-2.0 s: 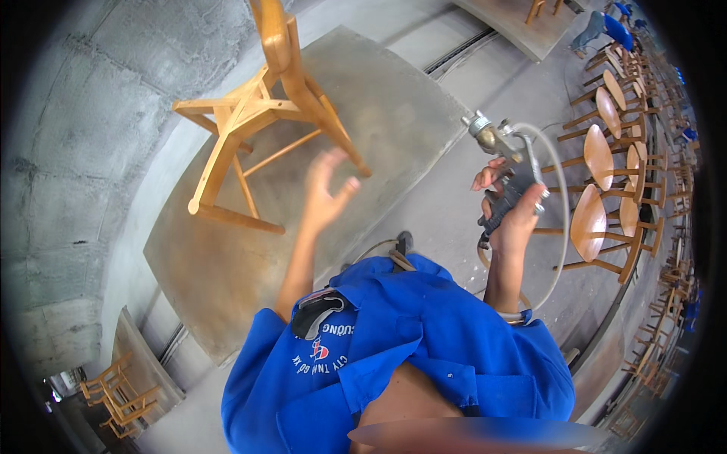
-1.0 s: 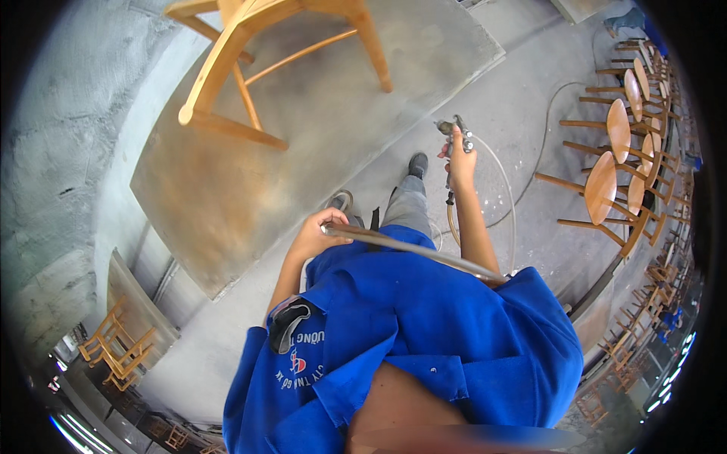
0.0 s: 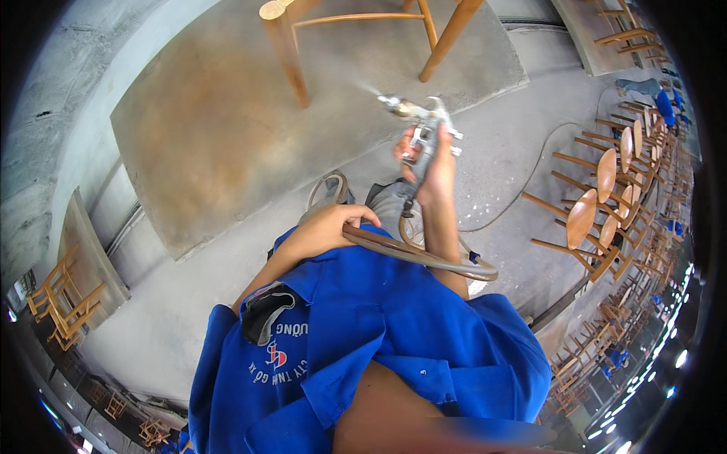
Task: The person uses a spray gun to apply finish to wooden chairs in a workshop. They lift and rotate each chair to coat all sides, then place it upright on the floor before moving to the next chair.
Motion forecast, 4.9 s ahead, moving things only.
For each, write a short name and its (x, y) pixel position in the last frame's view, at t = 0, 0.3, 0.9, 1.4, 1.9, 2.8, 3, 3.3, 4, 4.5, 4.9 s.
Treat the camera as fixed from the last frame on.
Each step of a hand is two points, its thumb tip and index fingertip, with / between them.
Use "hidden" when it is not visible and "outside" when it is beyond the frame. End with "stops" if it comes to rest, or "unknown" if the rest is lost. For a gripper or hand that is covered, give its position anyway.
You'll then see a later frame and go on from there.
seatless wooden chair frame: (346, 14) (346, 14) (346, 14) outside outside (295, 10) (293, 6) outside outside outside outside
metal spray gun: (425, 127) (379, 137) (489, 103) (446, 194) (424, 147) (350, 121) (335, 111) (356, 133) (431, 68) (384, 10) outside
translucent twin spray hoses: (432, 260) (405, 249) (443, 288) (405, 276) (427, 255) (359, 205) (343, 184) (351, 196) (470, 199) (478, 150) (481, 107)
left hand: (363, 246)/(372, 227) (333, 238)/(339, 215) (343, 230)/(358, 203) outside (281, 77)/(280, 50) (198, 41)/(206, 25) (193, 10)/(202, 5) (186, 1)/outside outside outside outside
right hand: (447, 125)/(411, 134) (383, 124)/(372, 139) (489, 109)/(468, 109) (445, 197)/(430, 210) (436, 135)/(413, 149) (361, 108)/(342, 122) (354, 100)/(329, 110) (370, 122)/(349, 133) (423, 72)/(429, 75) (382, 23)/(388, 9) outside

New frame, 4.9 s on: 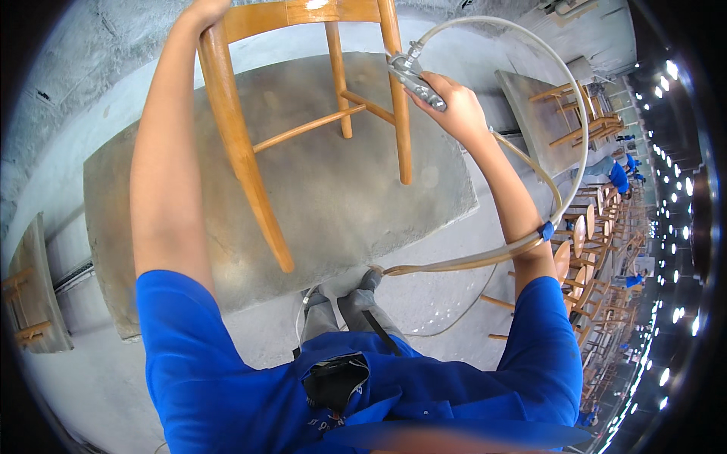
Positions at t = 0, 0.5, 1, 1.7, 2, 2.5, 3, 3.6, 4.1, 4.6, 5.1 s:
seatless wooden chair frame: (301, 62) (307, 61) (298, 48) (299, 55) (301, 53) (290, 60) (250, 102) (265, 116) (372, 142) (414, 188) (371, 165)
metal spray gun: (413, 79) (438, 90) (427, 34) (451, 284) (500, 154) (493, 212) (414, 243) (450, 266) (460, 273) (551, 294) (440, 303)
translucent twin spray hoses: (494, 255) (499, 301) (498, 300) (491, 384) (521, 357) (514, 380) (480, 363) (417, 346) (486, 332) (509, 393) (436, 341)
left hand: (219, 3)/outside outside (242, 3)/(244, 9) (208, 9)/(209, 21) (222, 2)/(228, 11) (219, 1)/(224, 8) (190, 14)/(195, 22) (187, 67)/(195, 54) (354, 247)/(339, 212) (324, 121)/(318, 93) (306, 54)/(293, 40)
right hand: (410, 98)/(418, 82) (426, 103)/(435, 82) (417, 49)/(430, 34) (449, 298)/(457, 286) (494, 174)/(505, 138) (495, 229)/(505, 206) (412, 254)/(410, 258) (449, 270)/(442, 282) (479, 260)/(451, 272) (578, 309)/(543, 287) (465, 305)/(437, 301)

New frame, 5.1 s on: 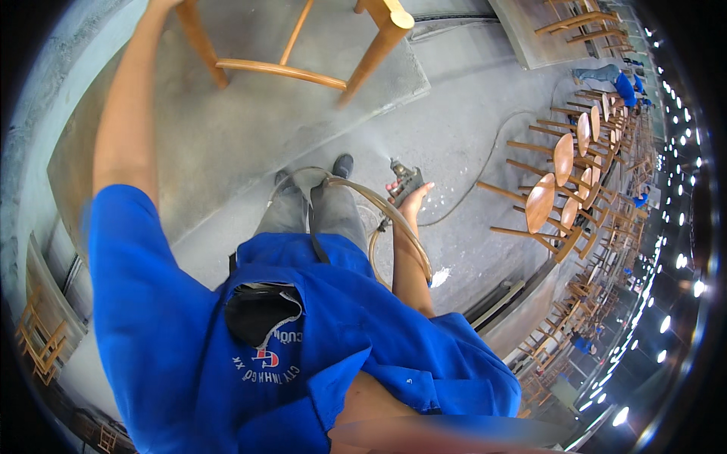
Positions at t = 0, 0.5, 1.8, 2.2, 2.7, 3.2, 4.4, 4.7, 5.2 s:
seatless wooden chair frame: (295, 40) (288, 40) (195, 12) stops
metal spray gun: (404, 182) (378, 181) (368, 154) (312, 183) (217, 228) (278, 123) (285, 59) (306, 72) (268, 78)
translucent twin spray hoses: (403, 227) (388, 265) (395, 277) (326, 283) (318, 363) (301, 349) (289, 227) (308, 199) (298, 215)
left hand: outside outside (316, 251)/(314, 241) (253, 285)/(247, 294) (236, 280)/(220, 247) (235, 299)/(239, 270) (209, 262)/(191, 233) (223, 252)/(212, 216) (221, 237)/(210, 204)
right hand: (435, 183)/(400, 179) (391, 175)/(374, 192) (416, 139)/(349, 166) (326, 170)/(303, 186) (215, 243)/(223, 222) (266, 132)/(270, 136) (279, 47)/(277, 57) (321, 57)/(303, 64) (282, 62)/(264, 73)

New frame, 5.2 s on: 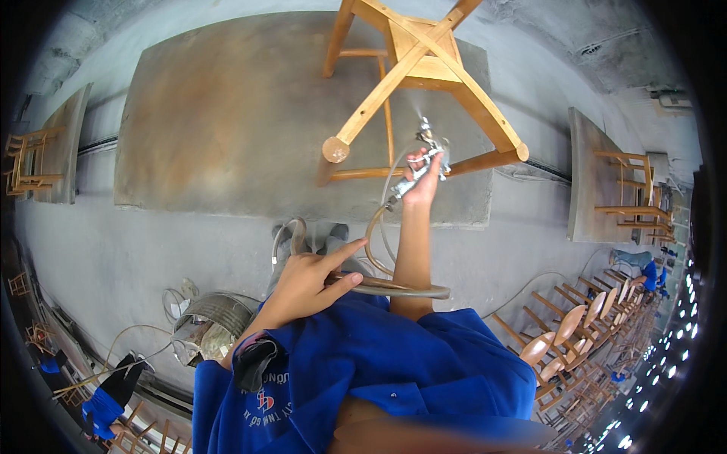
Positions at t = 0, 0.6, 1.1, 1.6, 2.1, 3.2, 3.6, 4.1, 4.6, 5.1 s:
metal spray gun: (425, 159) (457, 171) (392, 73) outside hidden (406, 328) (238, 244) (200, 154) (218, 122) (274, 126)
translucent twin spray hoses: (403, 289) (354, 316) (297, 392) (224, 385) (309, 373) (266, 438) (203, 386) (122, 358) (154, 282) (169, 315)
left hand: (358, 278)/(360, 244) (262, 284)/(283, 243) (208, 285)/(239, 254) (196, 276)/(220, 259) (197, 271)/(222, 254) (209, 348)/(234, 337) (134, 286)/(157, 278) (120, 267)/(141, 257) (125, 227)/(148, 217) (136, 222)/(161, 218)
right hand: (444, 155)/(424, 152) (451, 161)/(441, 167) (373, 101)/(406, 82) outside unknown

